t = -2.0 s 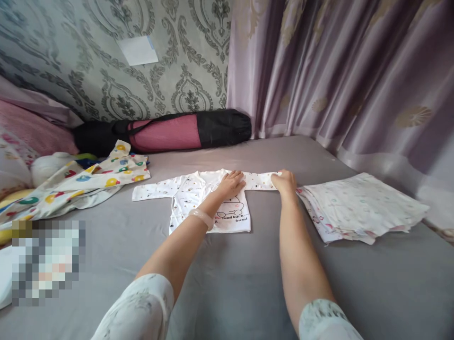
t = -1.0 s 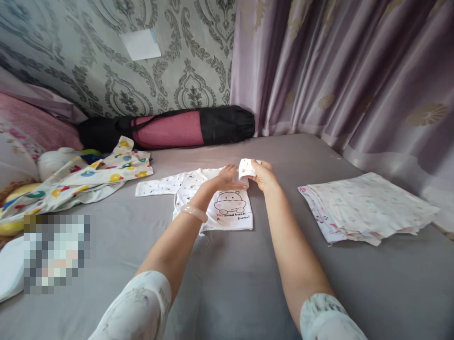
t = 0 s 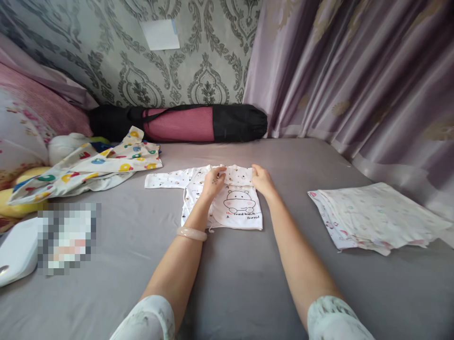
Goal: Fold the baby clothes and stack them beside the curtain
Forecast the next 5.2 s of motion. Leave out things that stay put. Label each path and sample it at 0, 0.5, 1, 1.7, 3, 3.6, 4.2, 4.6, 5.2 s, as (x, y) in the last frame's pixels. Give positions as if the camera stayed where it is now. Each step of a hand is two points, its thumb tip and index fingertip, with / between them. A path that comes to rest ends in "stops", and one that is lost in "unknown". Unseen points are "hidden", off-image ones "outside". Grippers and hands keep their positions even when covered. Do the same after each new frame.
left hand: (222, 174)/(226, 169) (216, 178)/(219, 171) (215, 177)/(217, 179) (227, 180)/(221, 172) unknown
right hand: (254, 170)/(250, 165) (238, 179)/(243, 170) (238, 179)/(245, 170) (237, 179)/(241, 170) (211, 184)/(216, 173) (197, 181)/(204, 170) (189, 177)/(191, 176) (188, 179)/(191, 174) (178, 177)/(189, 170)

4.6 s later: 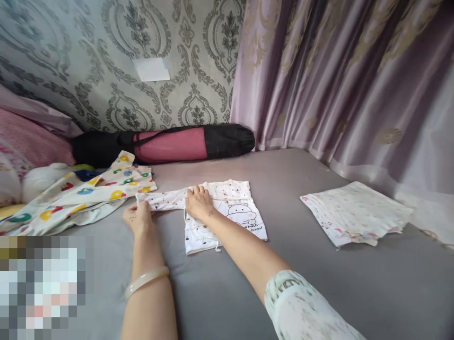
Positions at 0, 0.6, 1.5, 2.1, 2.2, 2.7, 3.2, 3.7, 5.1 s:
left hand: (147, 203)/(140, 204) (152, 190)/(145, 182) (185, 179)/(189, 175) (197, 200)/(197, 186) (197, 200)/(197, 186) (211, 197)/(211, 188) (211, 196)/(205, 188) (212, 192)/(208, 187) (219, 235)/(216, 217)
right hand: (187, 198)/(189, 193) (177, 198)/(187, 189) (219, 184)/(217, 186) (229, 189)/(230, 185) (230, 190)/(231, 184) (213, 198)/(212, 188) (219, 195)/(219, 187) (223, 191)/(223, 183) (235, 229)/(234, 212)

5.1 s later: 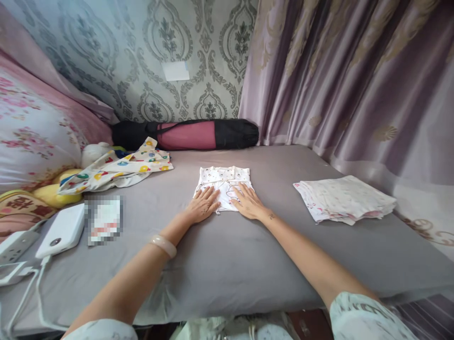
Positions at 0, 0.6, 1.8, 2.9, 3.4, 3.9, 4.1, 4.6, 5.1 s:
left hand: (219, 203)/(218, 191) (194, 213)/(198, 214) (195, 206)/(199, 206) (196, 186)/(200, 185) (201, 180)/(201, 180) (208, 178)/(205, 173) (222, 187)/(222, 179) (223, 189)/(222, 182) (222, 188)/(218, 181)
right hand: (232, 200)/(234, 189) (251, 211)/(244, 212) (254, 203)/(247, 205) (254, 182)/(252, 183) (249, 178)/(251, 180) (243, 177)/(246, 171) (226, 185)/(222, 176) (226, 189)/(223, 181) (228, 189)/(226, 182)

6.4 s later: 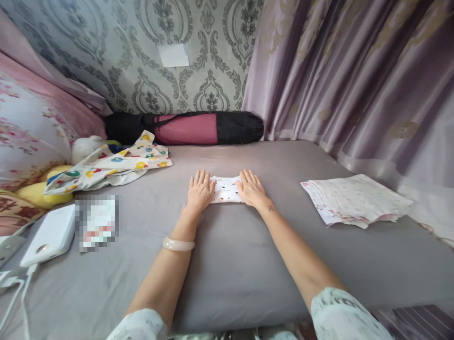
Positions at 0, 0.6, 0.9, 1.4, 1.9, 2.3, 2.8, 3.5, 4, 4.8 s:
white printed baby shirt: (226, 190) (225, 191) (225, 191) (229, 191) (230, 191) (229, 189) (231, 189) (229, 190) (228, 190) (230, 166)
left hand: (214, 183)/(208, 175) (208, 180)/(207, 176) (204, 178)/(204, 174) (192, 173)/(198, 173) (187, 172)/(193, 170) (187, 172)/(192, 170) (202, 172)/(206, 171) (221, 187)/(218, 180) (207, 183)/(209, 179) (201, 162)/(204, 159)
right hand: (239, 183)/(243, 174) (229, 187)/(230, 179) (224, 186)/(226, 178) (212, 188)/(216, 180) (202, 185)/(206, 176) (193, 191)/(196, 179) (216, 191)/(215, 182) (238, 183)/(238, 178) (255, 182)/(249, 180) (264, 167)/(255, 163)

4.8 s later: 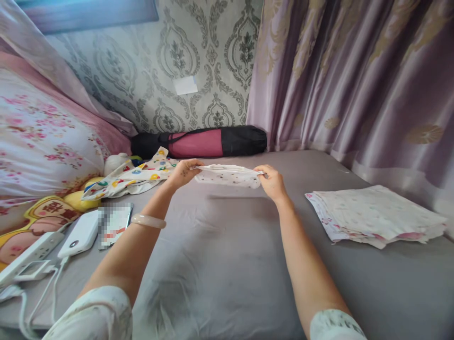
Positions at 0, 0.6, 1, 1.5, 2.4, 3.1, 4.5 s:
white printed baby shirt: (228, 176) (232, 197) (229, 197) (230, 196) (230, 197) (225, 197) (230, 197)
left hand: (200, 172)/(204, 169) (201, 196)/(212, 194) (227, 195)/(228, 186) (226, 193)/(225, 185) (220, 193)/(215, 186) (208, 186)/(206, 181) (194, 180)/(199, 180)
right hand: (261, 177)/(252, 173) (253, 190)/(244, 189) (229, 197)/(228, 186) (232, 195)/(232, 186) (238, 193)/(243, 186) (240, 192)/(244, 184) (206, 191)/(211, 184)

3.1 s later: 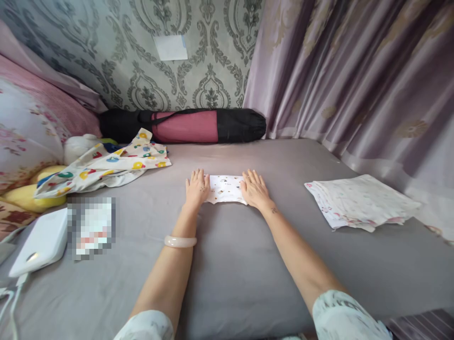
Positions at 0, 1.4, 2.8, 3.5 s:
left hand: (208, 177)/(203, 172) (191, 171)/(195, 170) (225, 185)/(226, 177) (223, 185)/(219, 178)
right hand: (243, 183)/(245, 174) (206, 183)/(210, 174) (230, 187)/(229, 178) (238, 185)/(239, 177)

